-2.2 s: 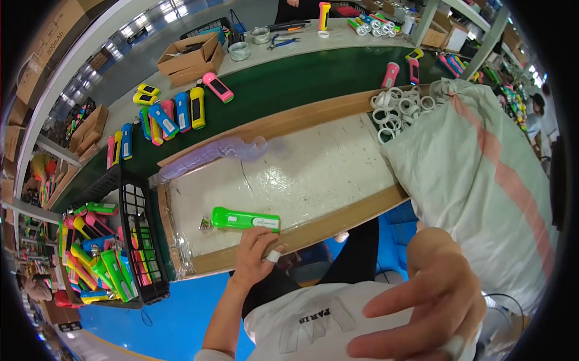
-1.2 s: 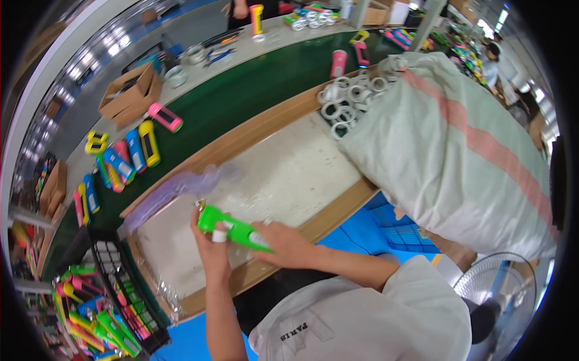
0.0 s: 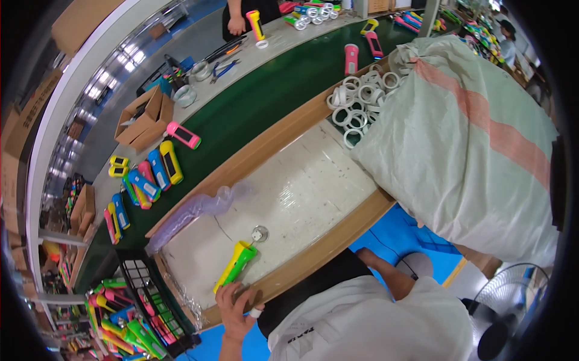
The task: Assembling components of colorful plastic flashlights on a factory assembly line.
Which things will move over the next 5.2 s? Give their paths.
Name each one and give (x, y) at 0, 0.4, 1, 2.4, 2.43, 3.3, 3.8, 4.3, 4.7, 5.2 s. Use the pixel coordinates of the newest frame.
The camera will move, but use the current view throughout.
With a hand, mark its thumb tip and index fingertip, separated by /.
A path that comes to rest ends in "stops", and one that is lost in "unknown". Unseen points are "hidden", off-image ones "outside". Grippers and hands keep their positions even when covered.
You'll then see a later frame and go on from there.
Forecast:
green and yellow flashlight: (235, 266) (234, 260) (254, 247) (242, 256) (243, 256) (244, 261) (245, 262) (251, 263) (259, 272) (257, 274)
white plastic ring: (353, 138) (353, 138) (353, 138) (353, 138) (353, 138) (343, 140) (262, 245) (255, 260) (263, 272) (282, 275)
clear plastic lens: hidden hidden hidden (241, 212) (241, 223) (239, 260) (238, 261) (248, 262) (260, 273) (273, 280)
left hand: (264, 305)/(250, 291) (251, 260)/(229, 236) (272, 250)/(241, 225) (246, 268)/(228, 241) (247, 268)/(229, 241) (247, 268)/(234, 245) (255, 275)/(229, 251) (257, 274)/(223, 248) (263, 284)/(256, 276) (272, 283)/(269, 283)
right hand: (353, 259)/(351, 258) (287, 251)/(281, 234) (248, 264)/(232, 233) (253, 220)/(244, 206) (252, 232)/(241, 218) (316, 173)/(319, 157) (257, 269)/(252, 258) (250, 288)/(237, 265) (256, 295)/(239, 272) (279, 294)/(253, 270)

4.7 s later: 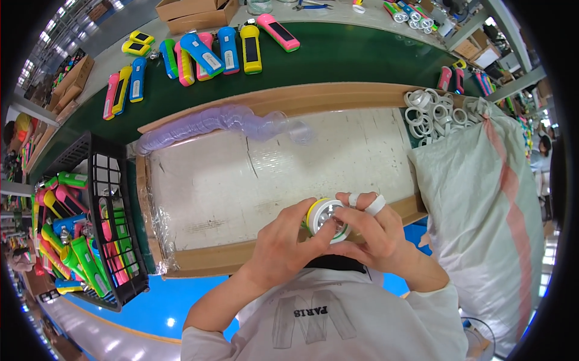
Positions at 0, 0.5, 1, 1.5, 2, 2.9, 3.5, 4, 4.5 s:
green and yellow flashlight: (318, 219) (311, 221) (316, 220) (313, 216) (309, 216) (311, 214) (323, 184) (324, 153) (346, 66)
pink and green flashlight: (279, 32) (279, 32) (279, 32) (279, 32) (279, 32) (279, 32) (279, 32) (279, 32) (321, 27)
white plastic ring: (328, 220) (339, 233) (341, 223) (341, 216) (341, 215) (348, 212) (342, 154) (335, 134) (352, 53)
clear plastic lens: (330, 220) (346, 234) (351, 225) (351, 219) (347, 217) (350, 213) (344, 157) hidden hidden
left hand: (320, 235)/(333, 222) (336, 237)/(344, 235) (339, 237)/(348, 231) (335, 234)/(347, 226) (338, 233)/(337, 225) (336, 230)/(341, 222) (338, 199)/(327, 162) (326, 172)/(313, 143) (317, 47)/(319, 31)
right hand: (327, 247)/(337, 210) (349, 252)/(343, 212) (349, 246)/(345, 206) (348, 246)/(340, 208) (350, 242)/(340, 196) (341, 231)/(349, 195) (332, 165)/(349, 153) (345, 110)/(337, 127) (378, 139)/(389, 123)

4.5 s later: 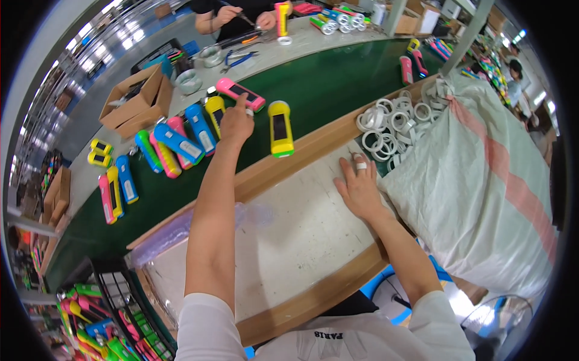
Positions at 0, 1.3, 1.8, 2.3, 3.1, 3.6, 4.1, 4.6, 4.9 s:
pink and green flashlight: (240, 94) (302, 292) (254, 325) (264, 316) (285, 310) (263, 332) (272, 325) (240, 356) (220, 359)
white plastic ring: hidden hidden hidden hidden hidden hidden (357, 137) (335, 148) (294, 264)
clear plastic lens: hidden hidden hidden (266, 209) (293, 256) (286, 279) (276, 291) (285, 289) (275, 283)
left hand: (249, 112)/(245, 93) (297, 273)/(270, 241) (290, 282)/(264, 255) (274, 301)/(257, 267) (284, 293)/(262, 256) (294, 295)/(271, 266) (275, 308)/(259, 274) (291, 303)/(273, 275) (280, 296)/(260, 272)
right hand: (338, 182)/(344, 161) (299, 254)/(294, 244) (287, 294)/(278, 269) (270, 224)/(266, 208) (303, 273)/(295, 250) (297, 294)/(287, 276) (364, 154)/(368, 139) (336, 161)/(337, 152) (309, 279)/(294, 262)

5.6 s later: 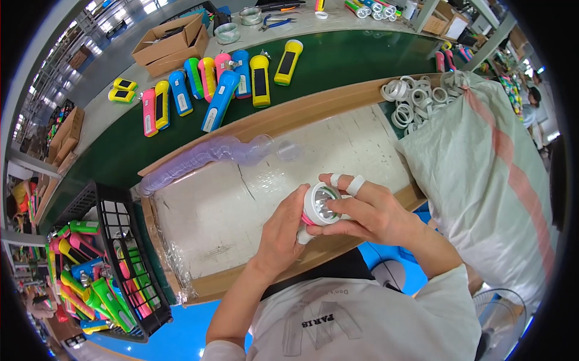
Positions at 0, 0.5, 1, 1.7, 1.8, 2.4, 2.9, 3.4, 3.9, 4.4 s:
pink and green flashlight: (312, 209) (305, 215) (306, 220) (307, 219) (307, 219) (303, 217) (306, 214) (309, 199) (307, 175) (353, 107)
white plastic ring: (323, 204) (315, 213) (322, 221) (326, 223) (332, 222) (322, 219) (322, 214) (321, 181) (324, 148) (351, 71)
clear plastic lens: (326, 204) (319, 213) (340, 217) (345, 220) (346, 223) (337, 220) (342, 216) (330, 175) hidden hidden
left hand: (319, 225)/(304, 185) (308, 226)/(322, 209) (336, 234)/(339, 225) (341, 237)/(341, 227) (340, 235)/(342, 227) (336, 228)/(340, 224) (336, 230)/(343, 222) (334, 214)/(323, 173) (312, 191)/(306, 167) (336, 96)/(322, 96)
right hand: (331, 232)/(335, 204) (320, 240)/(330, 209) (344, 239)/(316, 212) (356, 237)/(337, 219) (358, 236)/(343, 213) (349, 234)/(332, 204) (345, 229)/(338, 193) (320, 191)/(328, 161) (320, 128)/(317, 149) (335, 131)/(336, 115)

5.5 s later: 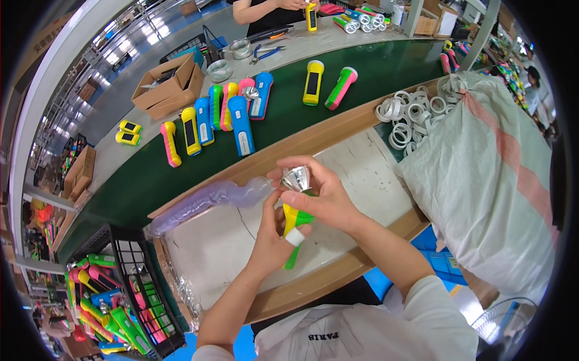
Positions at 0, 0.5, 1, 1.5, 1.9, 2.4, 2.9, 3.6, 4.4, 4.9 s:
green and yellow flashlight: (295, 229) (300, 233) (284, 233) (275, 236) (285, 237) (296, 243) (283, 240) (279, 244) (280, 242) (287, 242)
white plastic ring: hidden hidden hidden hidden hidden hidden (400, 136) (314, 220) (301, 226) (300, 233)
clear plastic lens: hidden hidden hidden (303, 193) (315, 189) (297, 236) (284, 238) (282, 241) (283, 242) (289, 241)
left hand: (309, 227)/(285, 190) (311, 246)/(291, 212) (297, 241)/(266, 206) (273, 244)/(265, 218) (285, 250)/(270, 218) (308, 256)/(285, 224) (289, 250)/(271, 222) (283, 254)/(272, 223) (283, 258)/(273, 224) (298, 253)/(281, 223)
right hand: (284, 199)/(281, 163) (293, 221)/(281, 197) (287, 252)/(279, 215) (304, 206)/(303, 181) (309, 190)/(314, 180) (297, 231)/(288, 225) (395, 142)/(402, 137) (301, 251)/(299, 231) (290, 224)/(282, 224) (298, 255)/(299, 232)

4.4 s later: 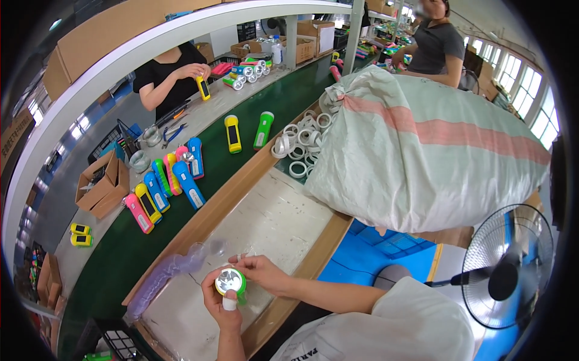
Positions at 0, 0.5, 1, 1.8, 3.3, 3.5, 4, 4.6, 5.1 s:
green and yellow flashlight: (231, 285) (235, 284) (234, 286) (249, 285) (251, 295) (250, 296) (248, 296) (252, 288) (247, 283)
white plastic ring: (244, 268) (237, 270) (234, 277) (254, 282) (261, 293) (260, 294) (261, 294) (259, 286) (250, 277)
clear plastic lens: (229, 282) (234, 280) (240, 274) (260, 279) (274, 288) (273, 288) (269, 286) (264, 285) (250, 277)
left hand: (233, 292)/(218, 272) (245, 286)/(223, 269) (250, 290)/(219, 266) (264, 295)/(264, 281) (271, 299)/(271, 297) (274, 300)/(272, 297) (273, 306)/(272, 303) (262, 298)/(266, 286) (259, 294)/(256, 284)
right hand: (235, 270)/(229, 273) (243, 286)/(235, 269) (242, 299)/(231, 272) (273, 293)/(252, 276) (282, 299)/(249, 281) (284, 298)/(250, 291) (284, 299)/(251, 290) (274, 297)/(248, 277) (299, 155)/(306, 119)

